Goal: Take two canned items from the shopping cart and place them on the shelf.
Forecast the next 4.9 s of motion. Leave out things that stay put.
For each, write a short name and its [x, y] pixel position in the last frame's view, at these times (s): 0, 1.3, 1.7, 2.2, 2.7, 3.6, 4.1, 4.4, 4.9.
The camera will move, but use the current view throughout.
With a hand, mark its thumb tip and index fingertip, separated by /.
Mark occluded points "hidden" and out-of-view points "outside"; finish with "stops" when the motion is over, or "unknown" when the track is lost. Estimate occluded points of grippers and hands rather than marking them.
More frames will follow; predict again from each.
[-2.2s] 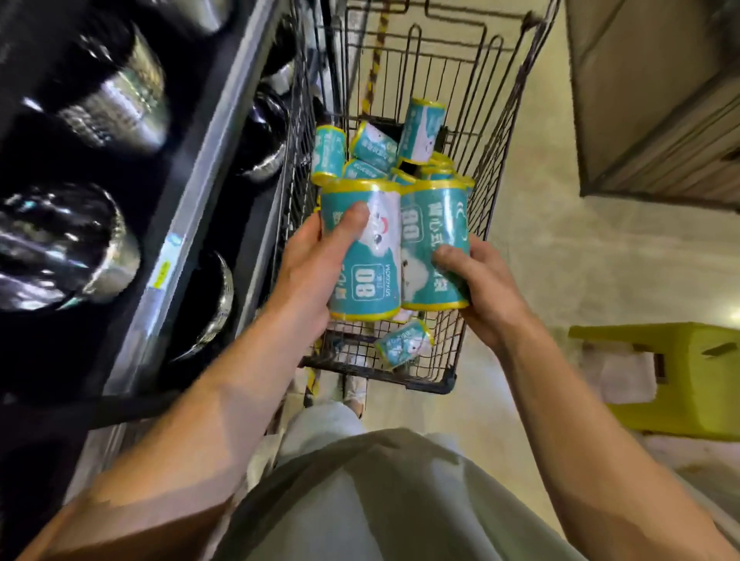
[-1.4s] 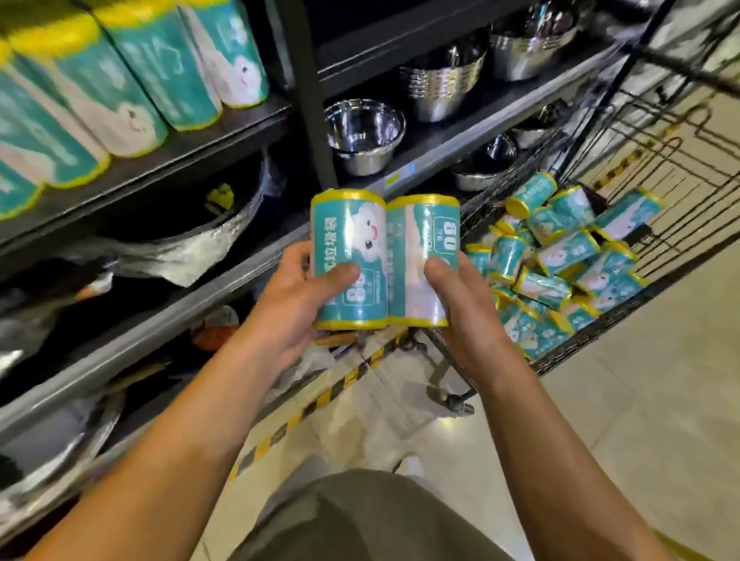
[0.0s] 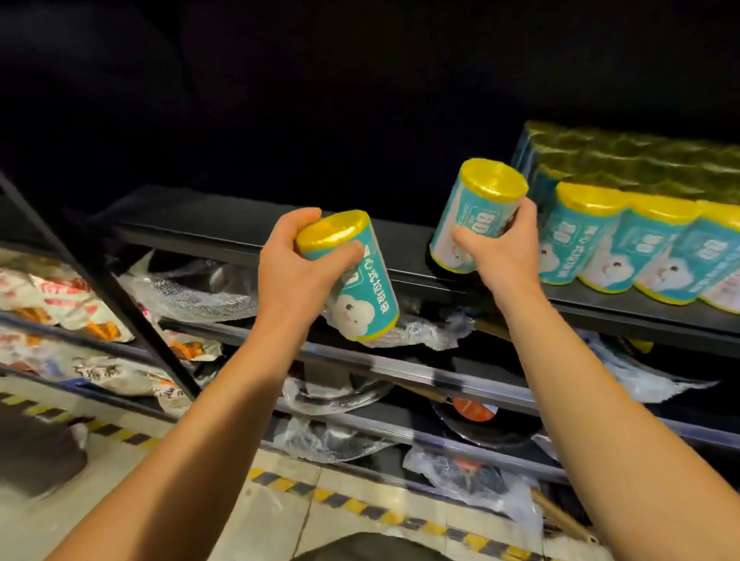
teal roll with yellow ends: [350, 278] [387, 175] [408, 155] [419, 149] [427, 144] [450, 149] [452, 153] [452, 153] hidden
teal roll with yellow ends: [476, 217] [461, 174] [464, 168] [479, 159] [478, 156] [491, 152] [493, 158] [493, 158] hidden
left hand: [354, 248]/[321, 215] [389, 195]/[376, 143] [412, 175]/[405, 125] [421, 167]/[414, 116] [432, 163]/[410, 120] [449, 168]/[437, 139] [440, 202]/[441, 180] [511, 334]/[529, 287] outside
right hand: [452, 230]/[497, 198] [450, 186]/[492, 143] [455, 182]/[500, 141] [464, 172]/[500, 147] [464, 173]/[498, 162] [468, 168]/[497, 160] [453, 218]/[479, 209] [541, 357]/[591, 340] outside

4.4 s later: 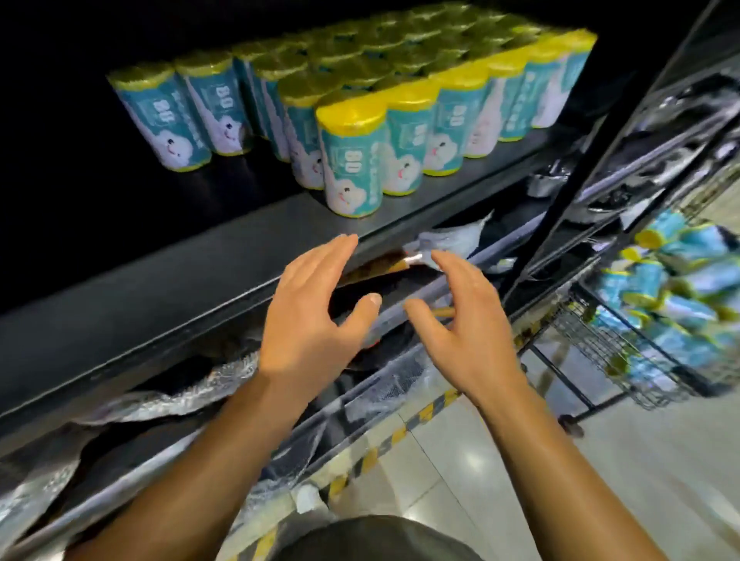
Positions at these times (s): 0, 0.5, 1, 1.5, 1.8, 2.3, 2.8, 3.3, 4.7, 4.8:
teal roll with yellow ends: hidden [614, 319] [614, 319] [614, 319] [614, 319] [617, 318] [607, 328] [639, 292] [654, 325] [616, 349]
teal roll with yellow ends: hidden [660, 339] [660, 339] [660, 339] [660, 339] [657, 337] [653, 336] [685, 306] outside [711, 340]
left hand: [373, 295]/[355, 236] [656, 406]/[627, 348] [711, 335]/[704, 299] [692, 281]/[689, 259] [677, 285]/[667, 267] [626, 314]/[610, 310] [619, 334]/[604, 316] [659, 289]/[642, 285] [729, 363]/[646, 297] [697, 390]/[599, 320]
right hand: [409, 295]/[429, 247] [699, 421]/outside [731, 375]/outside [722, 302]/outside [691, 313]/[707, 321] [647, 334]/[661, 351] [637, 331]/[660, 348] [674, 301]/[683, 310] outside/[737, 311] [730, 354]/[704, 317]

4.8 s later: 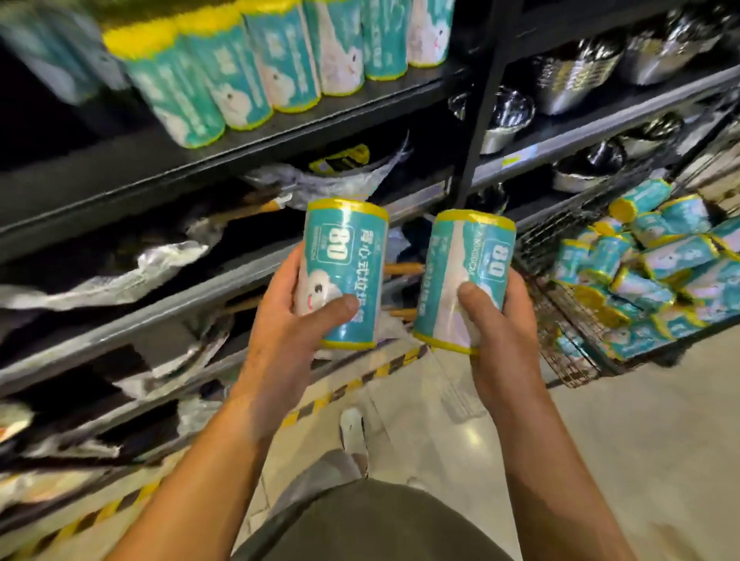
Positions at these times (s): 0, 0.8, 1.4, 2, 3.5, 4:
teal roll with yellow ends: [342, 274] outside outside outside outside outside
teal roll with yellow ends: [464, 281] outside outside [27, 98] [35, 38] [38, 36]
left hand: [359, 307]/[334, 246] outside outside [27, 153]/outside [36, 77]/outside [50, 74]/outside
right hand: [457, 291]/[471, 260] outside/[12, 255] outside/[15, 84] [46, 137]/[82, 105] [52, 64]/[104, 44] [58, 67]/[109, 44]

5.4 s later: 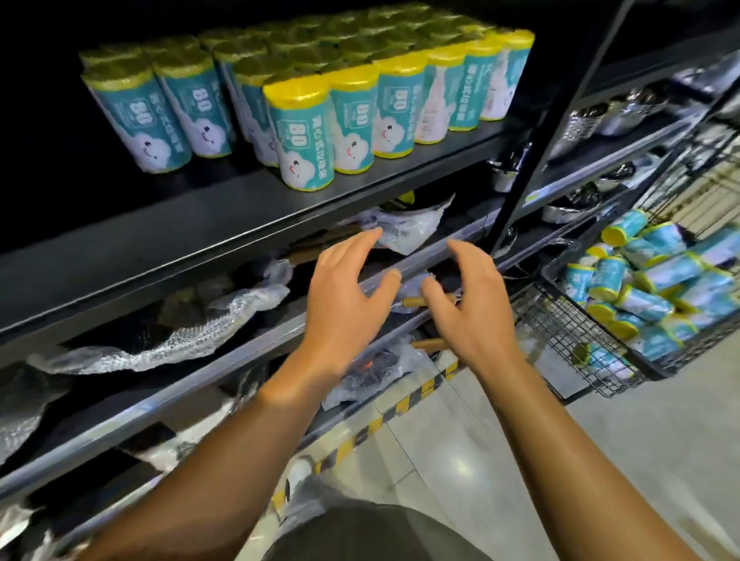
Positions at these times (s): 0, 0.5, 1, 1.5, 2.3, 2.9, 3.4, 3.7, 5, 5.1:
teal roll with yellow ends: [605, 361] [605, 361] [605, 361] [605, 361] [601, 357] [596, 335] [619, 315] [629, 305] [604, 299] [609, 292]
teal roll with yellow ends: hidden [651, 347] [651, 347] [651, 347] [651, 347] [651, 347] [651, 347] [651, 347] [644, 336] [642, 328]
left hand: [391, 268]/[380, 230] [539, 343]/[528, 311] [622, 310]/[622, 287] [667, 287]/[659, 266] [604, 306]/[594, 296] [595, 334]/[583, 327] [621, 291]/[615, 295] [641, 295]/[623, 294] [616, 292]/[610, 294] [621, 286]/[614, 286]
right hand: [426, 276]/[446, 240] [570, 367]/[593, 346] [665, 340]/[692, 340] [700, 310]/[719, 313] [607, 343]/[633, 361] [612, 336]/[616, 350] [646, 313]/[631, 317] [656, 311]/[628, 310] [632, 325]/[648, 346] [637, 317]/[651, 336]

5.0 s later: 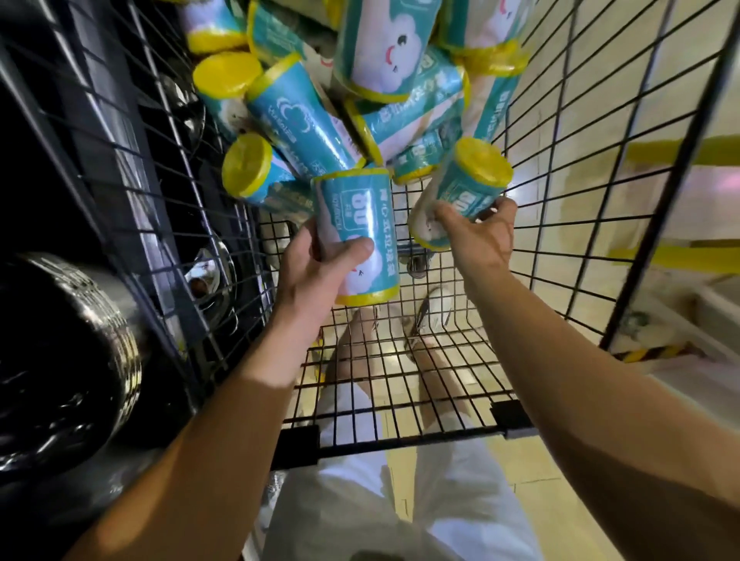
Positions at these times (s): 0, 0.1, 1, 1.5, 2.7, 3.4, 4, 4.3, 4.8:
teal roll with yellow ends: [357, 237] [352, 238] hidden hidden outside hidden hidden hidden hidden
teal roll with yellow ends: [460, 193] [454, 215] hidden outside hidden hidden hidden hidden hidden
right hand: [432, 202]/[476, 199] [435, 218]/[474, 205] unknown

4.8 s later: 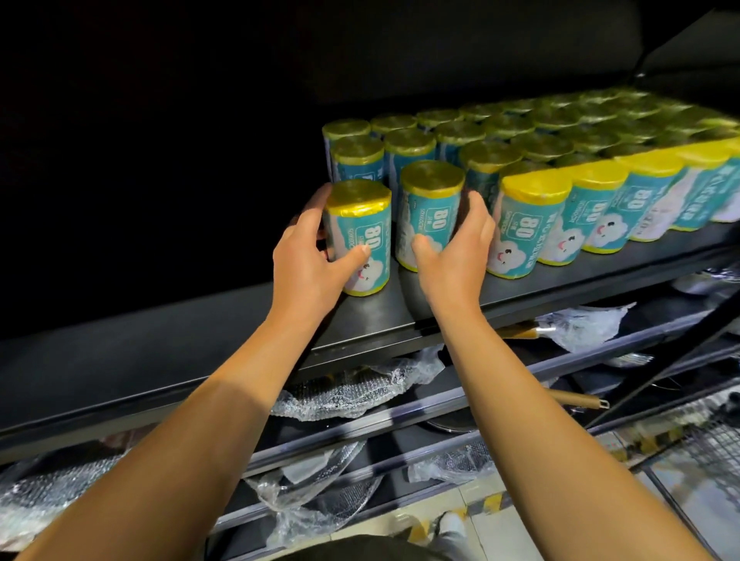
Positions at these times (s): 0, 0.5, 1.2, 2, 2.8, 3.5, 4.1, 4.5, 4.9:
teal roll with yellow ends: [358, 237] [377, 212] [374, 210] [374, 212] [421, 236] hidden hidden hidden hidden
teal roll with yellow ends: [428, 216] [436, 202] [435, 197] [433, 200] [480, 227] hidden hidden hidden hidden
left hand: [362, 249]/[324, 189] [381, 222]/[341, 165] [384, 227]/[332, 193] [385, 229]/[342, 195] [599, 471]/[579, 410] outside outside outside outside
right hand: [421, 238]/[471, 196] [415, 229]/[461, 199] [409, 231]/[454, 199] [412, 236]/[452, 202] [660, 508]/[671, 457] outside outside outside outside

